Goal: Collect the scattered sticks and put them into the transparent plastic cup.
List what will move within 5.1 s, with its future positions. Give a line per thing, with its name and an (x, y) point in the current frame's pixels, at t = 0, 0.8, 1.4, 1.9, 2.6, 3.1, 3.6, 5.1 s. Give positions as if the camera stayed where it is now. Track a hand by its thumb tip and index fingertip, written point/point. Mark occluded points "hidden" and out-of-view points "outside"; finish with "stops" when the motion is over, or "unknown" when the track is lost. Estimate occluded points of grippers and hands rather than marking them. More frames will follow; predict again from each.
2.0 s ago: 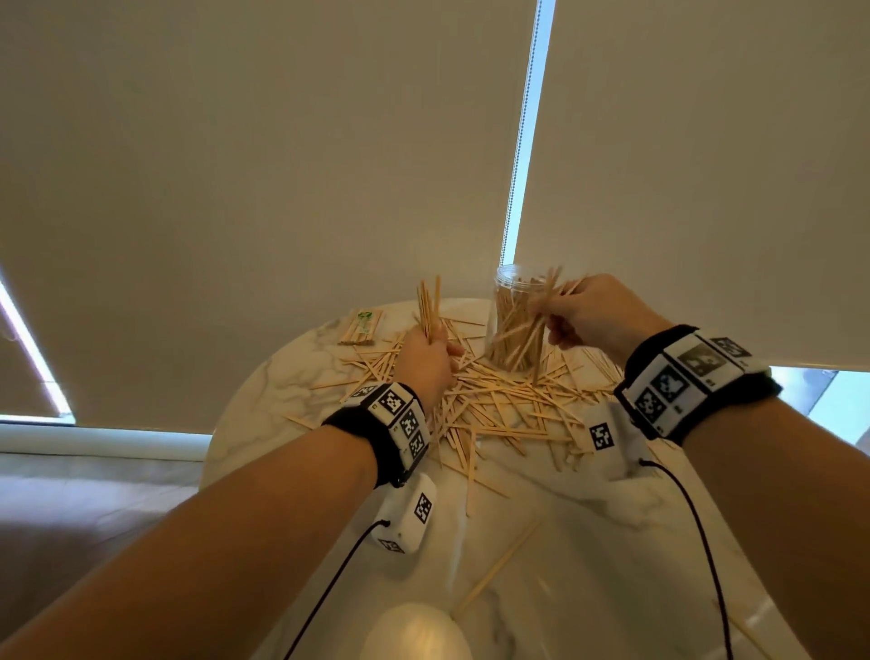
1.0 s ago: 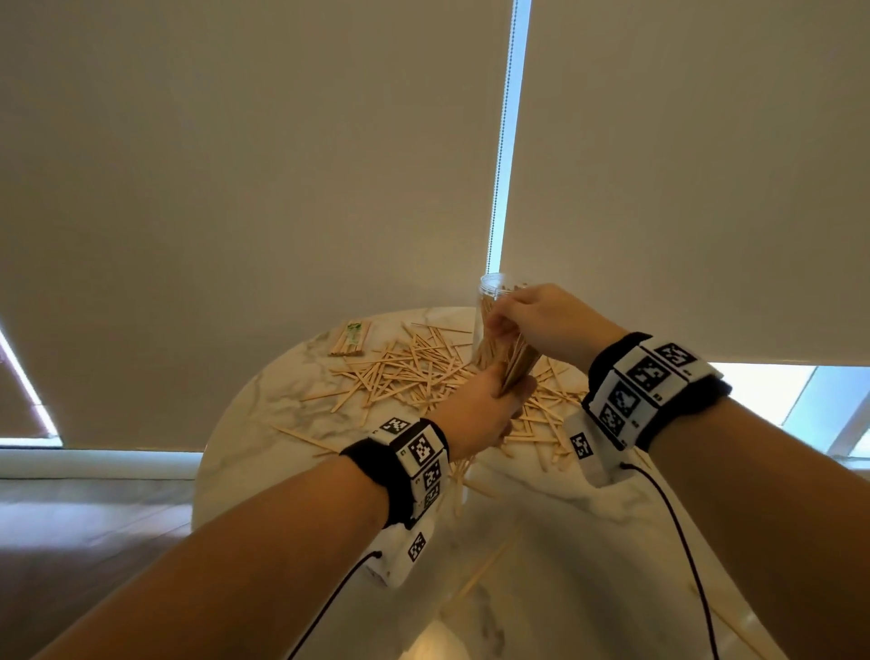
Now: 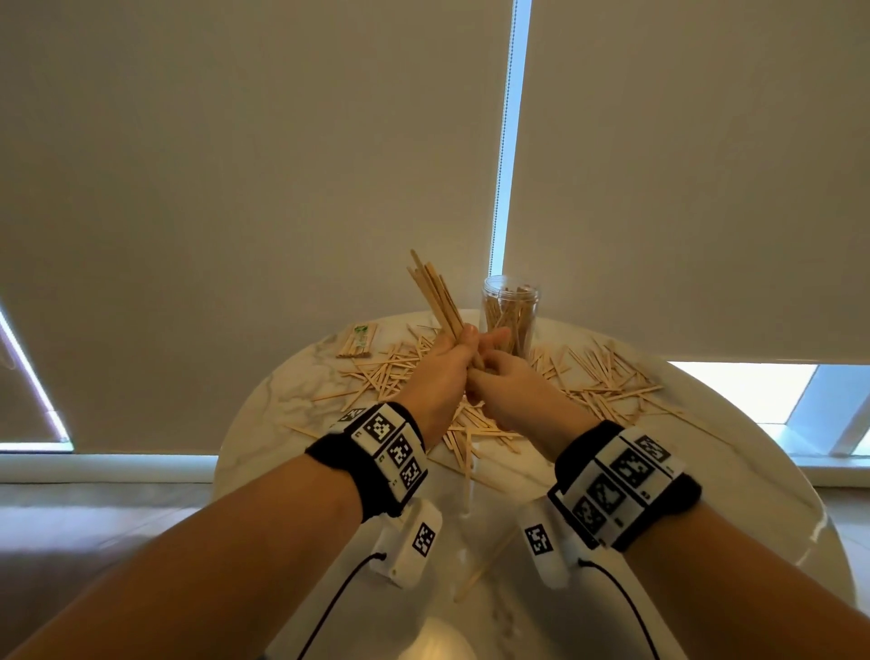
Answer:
bundle of wooden sticks: (444, 310) (474, 375) (491, 384) (498, 386) (472, 369) (518, 276) (517, 296) hidden
left hand: (471, 328)/(486, 331) (441, 305)/(454, 314) (492, 343)/(479, 374) (502, 346)/(486, 395) (461, 329)/(468, 364) (512, 309)/(471, 283) (514, 321)/(485, 283) (431, 377)/(417, 375)
right hand: (459, 368)/(456, 376) (476, 390)/(495, 417) (488, 396)/(505, 398) (507, 384)/(521, 396) (467, 362)/(485, 378) (517, 264)/(547, 264) (508, 297)/(525, 278) (456, 379)/(483, 390)

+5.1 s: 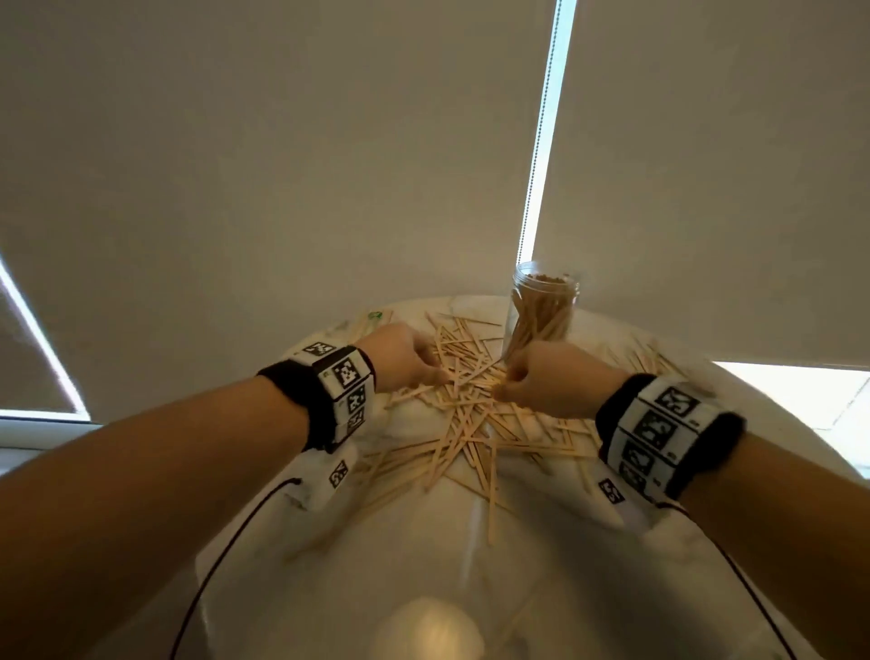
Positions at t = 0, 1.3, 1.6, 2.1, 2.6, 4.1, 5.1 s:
bundle of wooden sticks: hidden hidden hidden (553, 390) (462, 332) (544, 350) (487, 307)
left hand: (452, 381)/(436, 378) (392, 448)/(398, 435) (416, 435)/(420, 420) (482, 370)/(466, 391) (477, 329)/(482, 340) (568, 345)/(551, 375) (512, 309)/(523, 312)
right hand: (482, 387)/(513, 400) (518, 454)/(528, 455) (543, 442)/(557, 450) (549, 395)/(549, 402) (475, 367)/(468, 375) (549, 271)/(529, 281) (497, 336)/(494, 356)

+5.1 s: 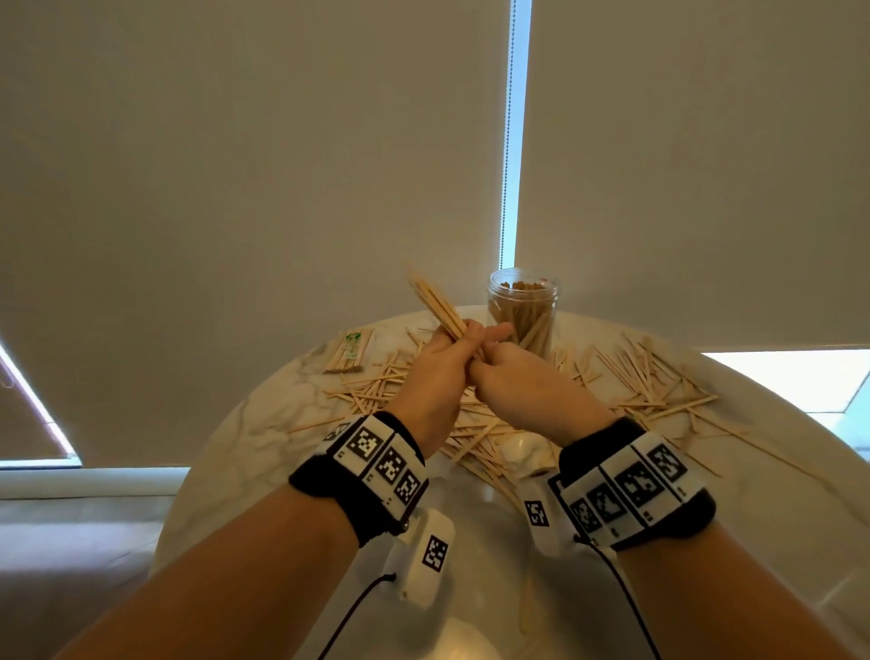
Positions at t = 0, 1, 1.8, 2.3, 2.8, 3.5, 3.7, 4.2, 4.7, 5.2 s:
bundle of wooden sticks: (451, 324) (513, 367) (536, 314) (530, 285) (523, 291) (524, 305) (521, 305) (526, 305) hidden hidden
left hand: (477, 324)/(492, 326) (529, 327)/(516, 357) (477, 321)/(469, 304) (548, 315)/(497, 272) (544, 316)/(494, 275) (544, 317)/(495, 273) (545, 316)/(494, 272) (547, 318)/(497, 273) (547, 321)/(484, 282) (383, 399)/(364, 394)
right hand: (464, 354)/(462, 377) (510, 391)/(515, 384) (558, 296)/(570, 340) (512, 259)/(544, 257) (514, 278)/(530, 275) (498, 281)/(506, 286) (515, 282)/(513, 282) (508, 284)/(510, 286) (516, 254)/(516, 263) (502, 514)/(539, 503)

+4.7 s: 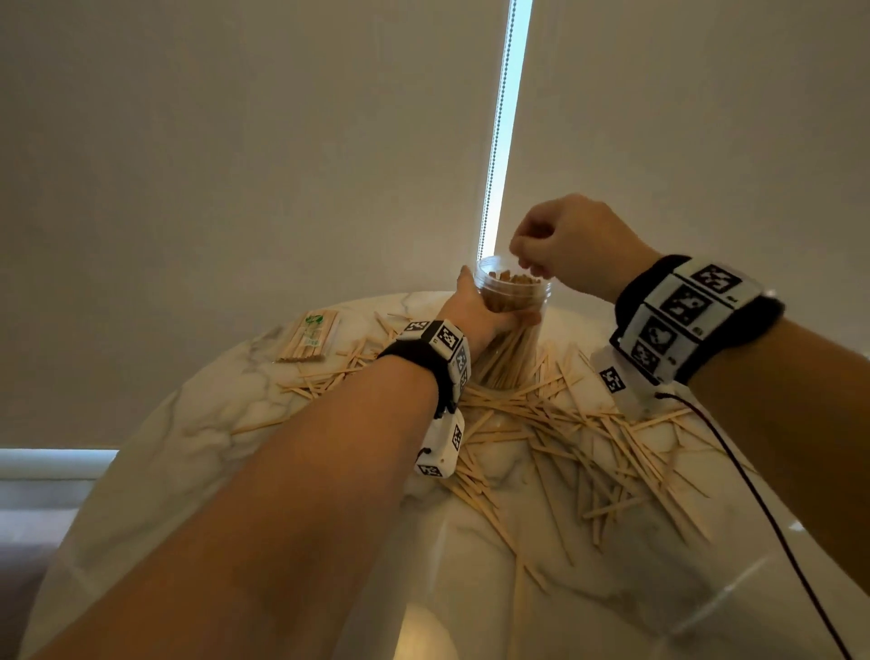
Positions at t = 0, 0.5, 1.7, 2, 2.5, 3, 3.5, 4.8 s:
bundle of wooden sticks: hidden hidden hidden hidden hidden (490, 512) (446, 431) (410, 431)
left hand: (540, 319)/(468, 269) (348, 401)/(325, 393) (423, 470)/(381, 433) (424, 507)/(388, 471) (387, 504)/(379, 499) (444, 475)/(368, 521) (461, 415)/(452, 448) (420, 381)/(431, 397)
right hand: (514, 241)/(513, 251) (485, 548)/(529, 538) (542, 505)/(556, 521) (459, 506)/(501, 509) (472, 509)/(491, 499) (505, 523)/(515, 540) (450, 492)/(436, 497) (418, 575)/(433, 580)

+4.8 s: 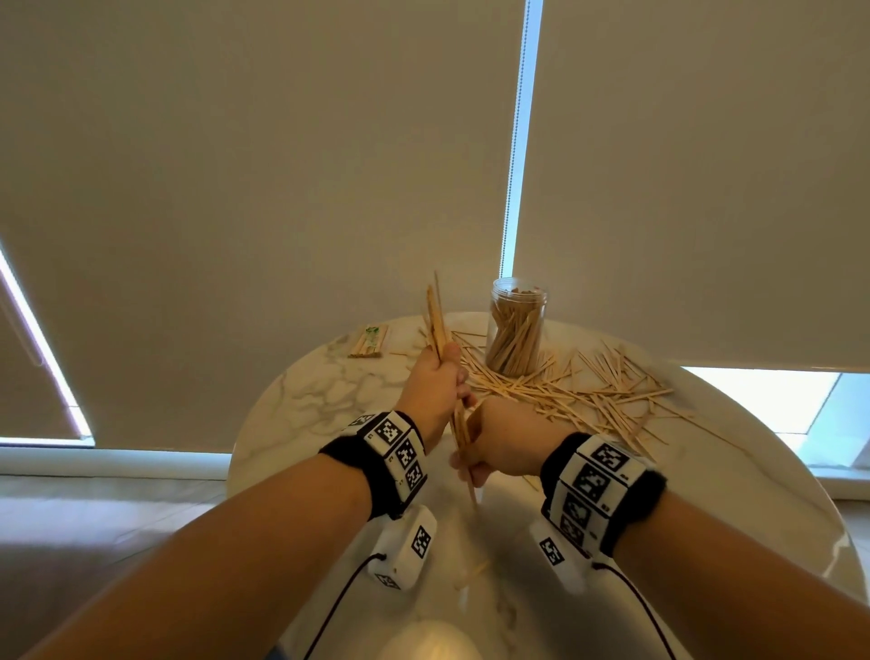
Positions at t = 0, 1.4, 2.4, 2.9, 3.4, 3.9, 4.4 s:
bundle of wooden sticks: (449, 374) (473, 351) (420, 348) (423, 330) (440, 334) (458, 331) (474, 371)
left hand: (454, 345)/(461, 355) (496, 345)/(490, 368) (439, 309)/(443, 341) (435, 308)/(441, 336) (456, 326)/(476, 346) (487, 342)/(496, 353) (436, 306)/(471, 325)
right hand: (454, 457)/(463, 466) (504, 255)/(505, 251) (452, 393)/(472, 361) (441, 456)/(443, 417) (451, 401)/(451, 393) (466, 385)/(456, 397) (483, 391)/(497, 409)

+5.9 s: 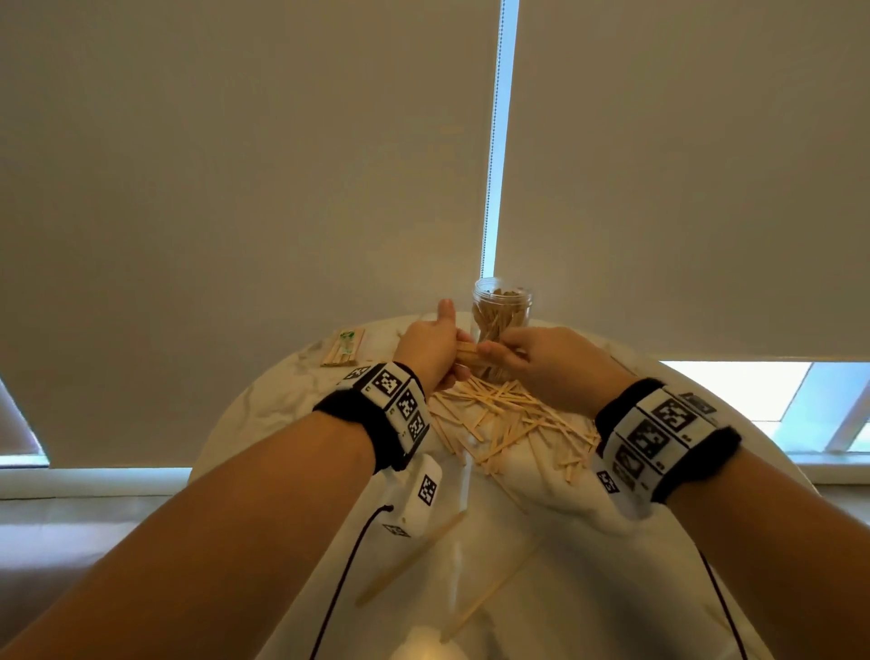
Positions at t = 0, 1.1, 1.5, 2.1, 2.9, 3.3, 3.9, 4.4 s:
bundle of wooden sticks: (470, 355) (499, 299) (502, 305) (503, 307) (503, 307) hidden hidden hidden
single wooden stick: (492, 591) (492, 591) (492, 591) (492, 591) (492, 591) (492, 591) (492, 591) (540, 478)
left hand: (446, 301)/(469, 342) (522, 322)/(479, 286) (520, 324)/(478, 285) (520, 325)/(477, 284) (519, 327)/(477, 285) (519, 327)/(471, 295) (452, 542)/(420, 524) (433, 479)/(414, 499)
right hand: (481, 341)/(497, 363) (484, 287)/(504, 283) (491, 293)/(500, 285) (495, 293)/(493, 292) (499, 290)/(500, 292) (498, 274)/(501, 277) (516, 560)/(503, 553) (541, 477)/(547, 484)

